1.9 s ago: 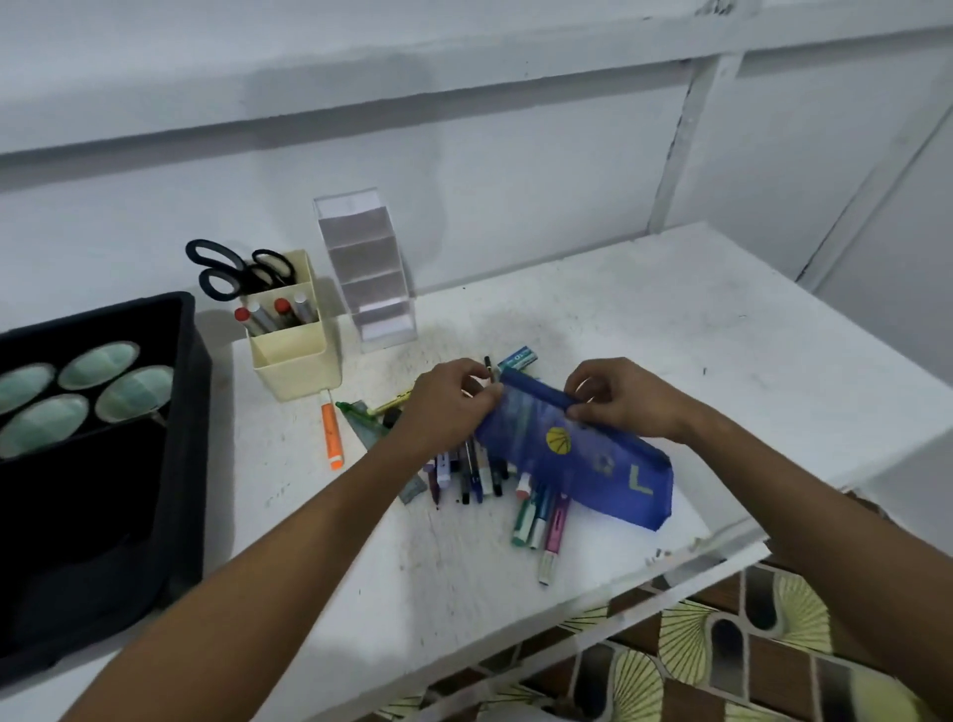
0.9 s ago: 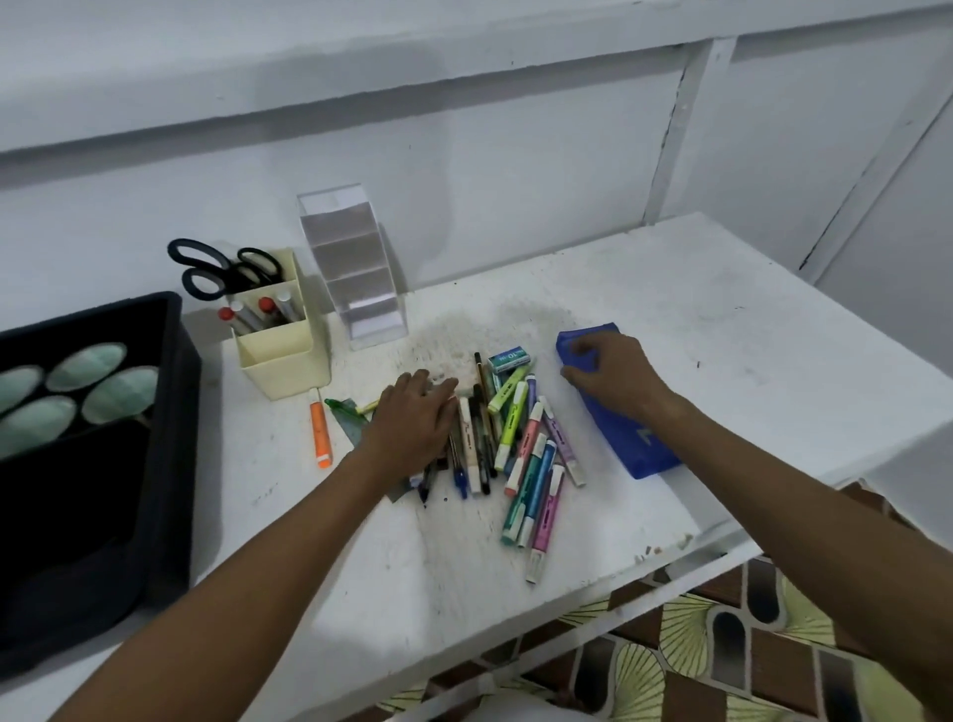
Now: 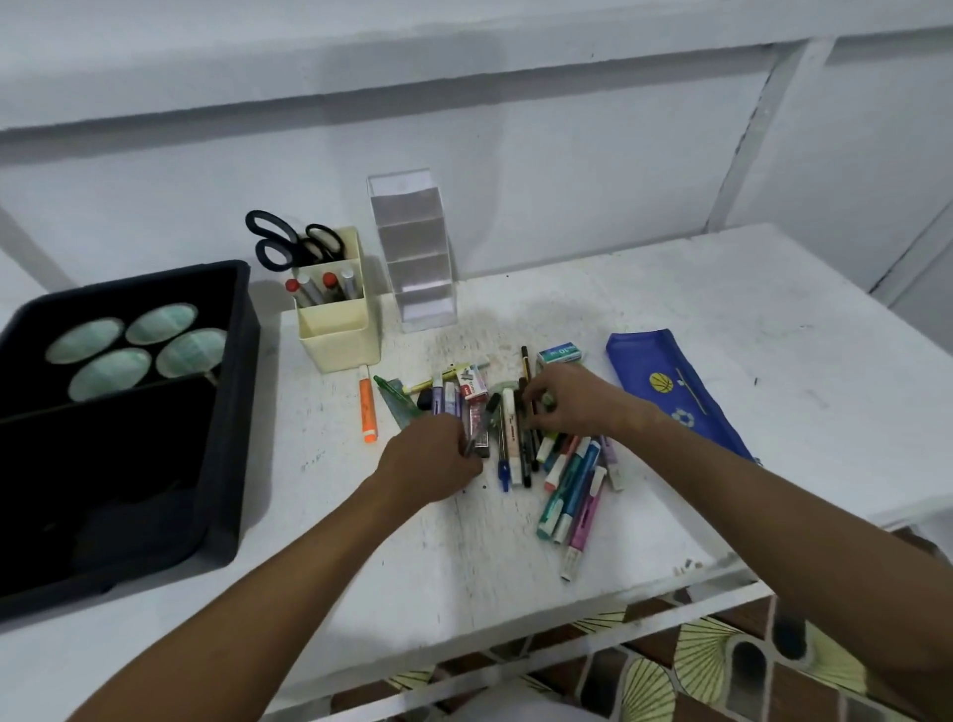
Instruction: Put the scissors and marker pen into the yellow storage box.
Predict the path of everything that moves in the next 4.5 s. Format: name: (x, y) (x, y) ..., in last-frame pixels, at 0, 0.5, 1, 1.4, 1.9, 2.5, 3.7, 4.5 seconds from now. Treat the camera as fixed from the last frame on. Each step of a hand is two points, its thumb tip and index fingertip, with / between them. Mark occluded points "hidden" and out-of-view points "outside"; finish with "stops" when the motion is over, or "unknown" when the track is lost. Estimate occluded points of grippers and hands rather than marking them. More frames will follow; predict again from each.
black ballpoint pen: (481, 424) (467, 409) (463, 406) (380, 312) (253, 261) (279, 316) (297, 323) (297, 323)
black ballpoint pen: (524, 439) (524, 424) (516, 413) (444, 314) (325, 301) (316, 315) (317, 326) (317, 326)
black ballpoint pen: hidden hidden hidden hidden (518, 423) (518, 423) (518, 423) (510, 390)
left hand: (477, 456)/(462, 461) (459, 424)/(448, 434) (454, 415)/(445, 427) (376, 299)/(375, 302) (257, 266)/(253, 262) (284, 320)/(287, 317) (474, 379)/(475, 365) (418, 387)/(423, 378)
right hand: (525, 419)/(523, 405) (505, 424)/(519, 393) (504, 405)/(536, 407) (452, 317)/(446, 315) (331, 296)/(333, 293) (310, 329)/(319, 328) (541, 386)/(541, 383) (519, 415)/(536, 420)

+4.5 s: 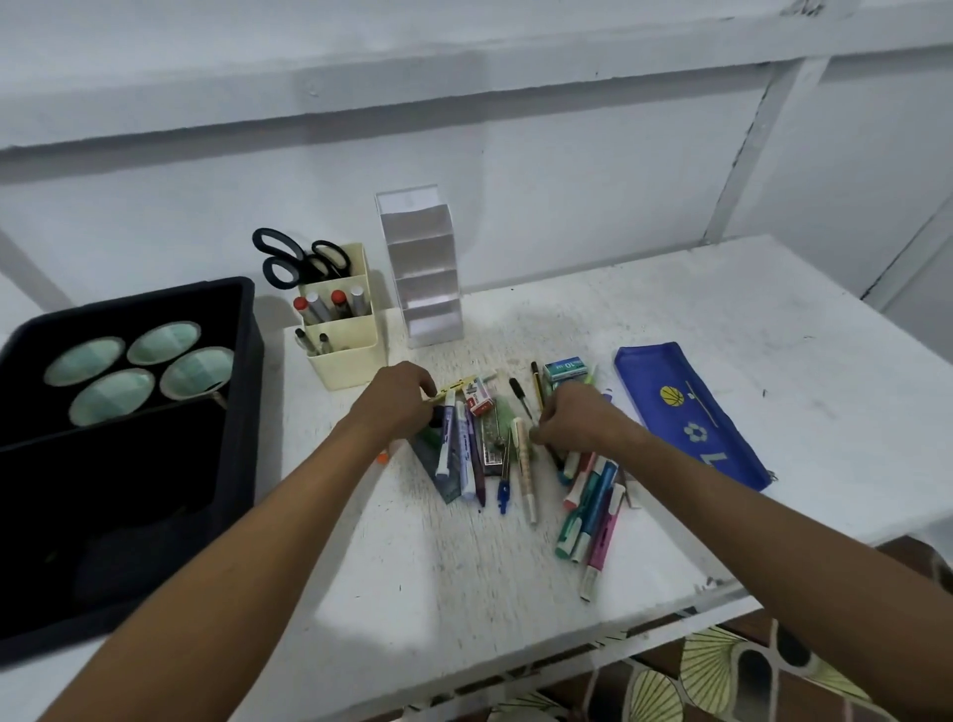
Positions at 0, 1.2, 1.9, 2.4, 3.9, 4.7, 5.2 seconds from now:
black ballpoint pen: (526, 408) (624, 391) (658, 376) (595, 337) (352, 331) (345, 337) (345, 337)
black ballpoint pen: hidden hidden (576, 411) (533, 330) (329, 336) stops
orange highlighter: (383, 451) (383, 451) (383, 451) (383, 451) (383, 451) (383, 451) (379, 425)
yellow highlighter: (451, 389) (451, 389) (451, 389) (451, 389) (451, 389) (451, 389) (433, 397)
left hand: (429, 404)/(434, 394) (549, 405)/(533, 403) (574, 415)/(590, 410) (536, 326)/(535, 290) (324, 347)/(328, 337) (316, 351)/(314, 308) (381, 405)/(374, 393)
right hand: (532, 431)/(550, 436) (641, 406)/(641, 404) (673, 377)/(666, 379) (616, 338)/(614, 334) (342, 346)/(344, 326) (360, 357)/(348, 315) (452, 394)/(444, 382)

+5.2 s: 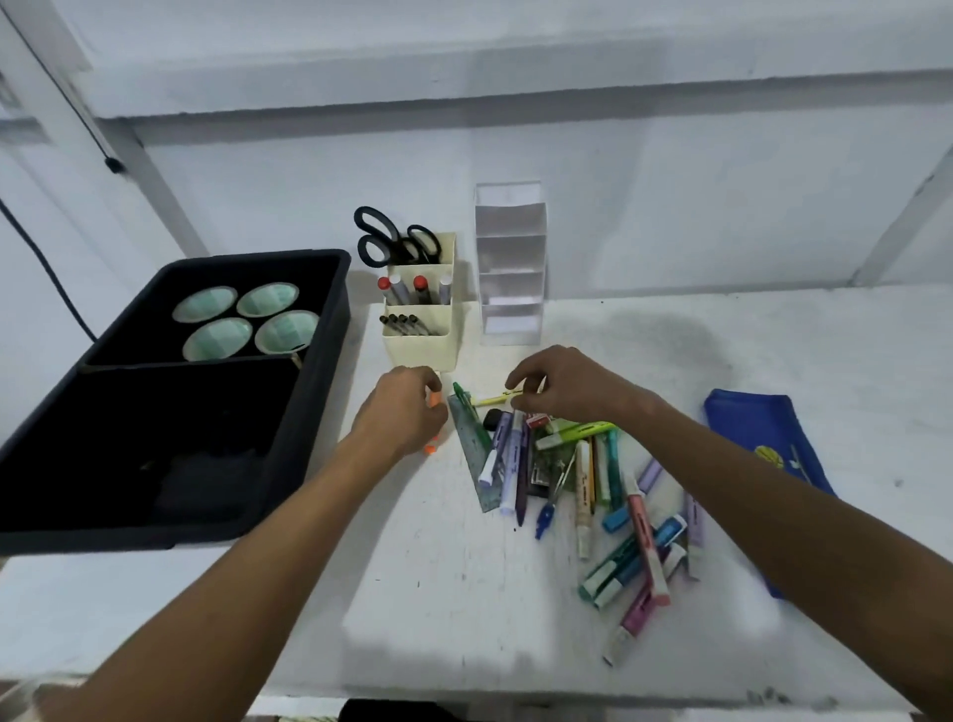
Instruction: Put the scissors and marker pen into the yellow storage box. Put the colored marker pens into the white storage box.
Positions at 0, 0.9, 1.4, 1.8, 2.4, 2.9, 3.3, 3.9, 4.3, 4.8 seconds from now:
orange highlighter: (433, 417) (433, 397) (467, 224) (485, 196) (481, 227) stops
yellow highlighter: (496, 399) (477, 389) (510, 243) (525, 206) (497, 228) (497, 228) (501, 225) (493, 230) stops
left hand: (439, 397)/(436, 384) (436, 418)/(425, 400) (462, 213)/(455, 234) (484, 189)/(469, 218) (475, 229)/(475, 241) (485, 230)/(484, 232) (481, 231)/(481, 229) (481, 231)/(481, 235) (483, 233)/(481, 231) (489, 359)/(478, 345)
right hand: (512, 402)/(507, 388) (479, 393)/(472, 376) (518, 228)/(519, 213) (533, 202)/(535, 183) (494, 225)/(489, 219) (502, 232)/(485, 226) (509, 231)/(497, 220) (498, 233)/(474, 224) (504, 242)/(483, 216) (531, 365)/(523, 359)

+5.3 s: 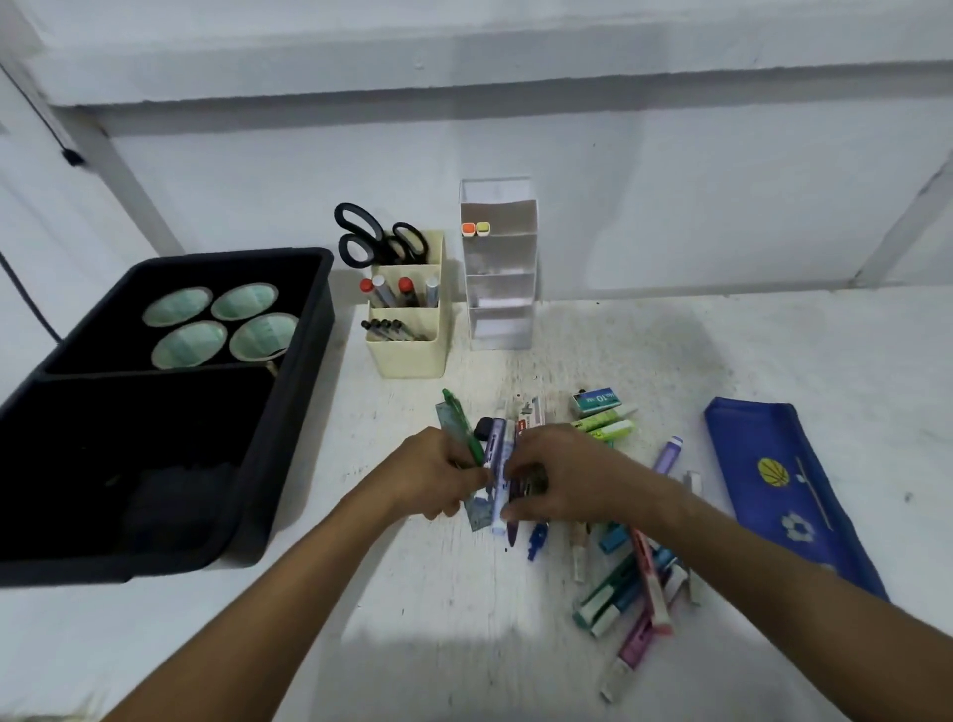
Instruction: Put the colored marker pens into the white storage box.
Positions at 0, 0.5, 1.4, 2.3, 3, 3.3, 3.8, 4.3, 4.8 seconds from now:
purple highlighter: (493, 451) (478, 441) (464, 157) (493, 216) (496, 231) stops
pale blue highlighter: (503, 479) (502, 500) (518, 206) (517, 223) stops
pale green highlighter: (602, 418) (602, 418) (602, 418) (602, 418) (602, 418) (602, 418) (602, 418) (590, 420) (561, 352)
neon yellow-green highlighter: (610, 432) (610, 432) (610, 432) (610, 432) (610, 432) (610, 432) (610, 432) (587, 437) (617, 360)
left hand: (484, 475)/(473, 496) (454, 459)/(443, 466) (451, 151)/(451, 157) (506, 218)/(480, 235) (500, 228)/(501, 214) (493, 241)/(501, 214) (545, 393)/(541, 378) (566, 427)/(555, 429) (546, 340)/(553, 330)
right hand: (499, 513)/(502, 480) (499, 522)/(481, 503) (539, 166)/(528, 146) (507, 227)/(505, 220) (508, 224)/(491, 215) (515, 234)/(496, 212) (587, 426)/(582, 414) (611, 440)/(604, 422) (637, 367)/(632, 351)

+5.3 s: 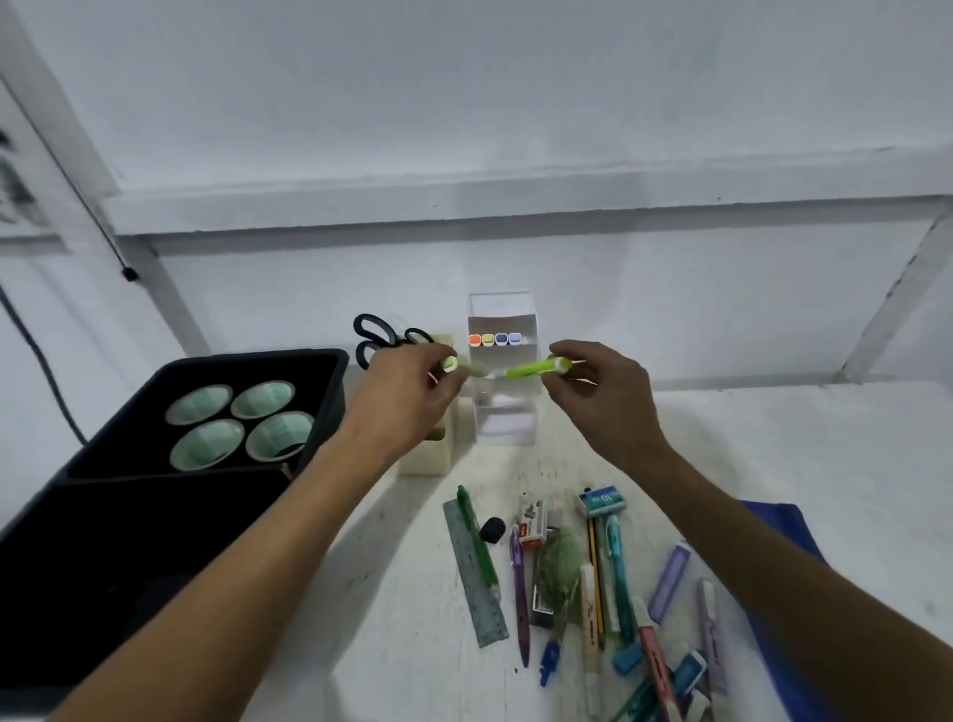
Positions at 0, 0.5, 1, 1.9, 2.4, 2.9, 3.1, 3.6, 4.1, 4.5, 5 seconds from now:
neon yellow-green highlighter: (533, 368) (501, 371) (490, 376) stops
peach highlighter: (590, 636) (590, 636) (590, 636) (590, 636) (590, 636) (600, 645) (597, 647) (542, 461) (486, 352) (494, 366) (507, 370)
coral pink highlighter: (655, 662) (655, 662) (655, 662) (655, 662) (655, 662) (670, 700) (676, 675) (590, 466) (538, 373) (538, 377) (532, 369)
left hand: (465, 363)/(453, 363) (476, 370)/(473, 373) (479, 377)/(480, 374) (468, 404)/(472, 366) (586, 567)/(578, 540) (610, 598)/(579, 585) (610, 596)/(587, 556) (549, 438)/(532, 413) (488, 349)/(490, 335) (494, 373)/(497, 351) (506, 373)/(504, 379)
right hand: (548, 377)/(548, 350) (499, 379)/(493, 356) (486, 380)/(480, 368) (509, 403)/(502, 369) (629, 570)/(631, 564) (637, 662)/(679, 665) (645, 641)/(665, 652) (594, 468)/(599, 476) (548, 386)/(549, 377) (530, 382)/(535, 370) (514, 372)/(528, 388)

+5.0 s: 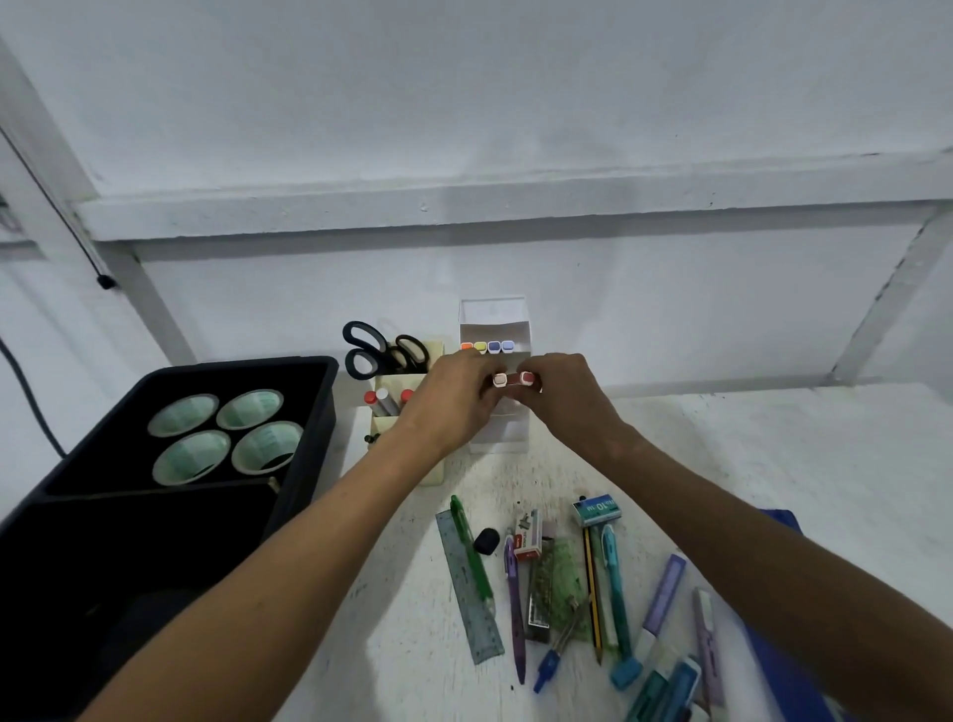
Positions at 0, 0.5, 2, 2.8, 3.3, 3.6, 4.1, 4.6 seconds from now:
violet highlighter: (660, 604) (660, 604) (660, 604) (642, 576) (493, 409) (460, 387) (466, 415) hidden
mauve highlighter: (716, 692) (716, 692) (716, 692) (715, 630) (560, 446) (515, 400) (488, 412) (484, 415)
left hand: (499, 382)/(497, 388) (490, 386)/(504, 387) (600, 573)/(598, 545) (671, 540)/(682, 511) (509, 382)/(497, 364) (468, 391)/(466, 378) (473, 418)/(471, 406) (462, 411)/(468, 412)
right hand: (507, 381)/(521, 398) (511, 387)/(504, 392) (691, 606)/(689, 598) (695, 569)/(694, 570) (560, 422)/(569, 409) (515, 404)/(515, 393) (484, 417)/(479, 409) (475, 418)/(469, 410)

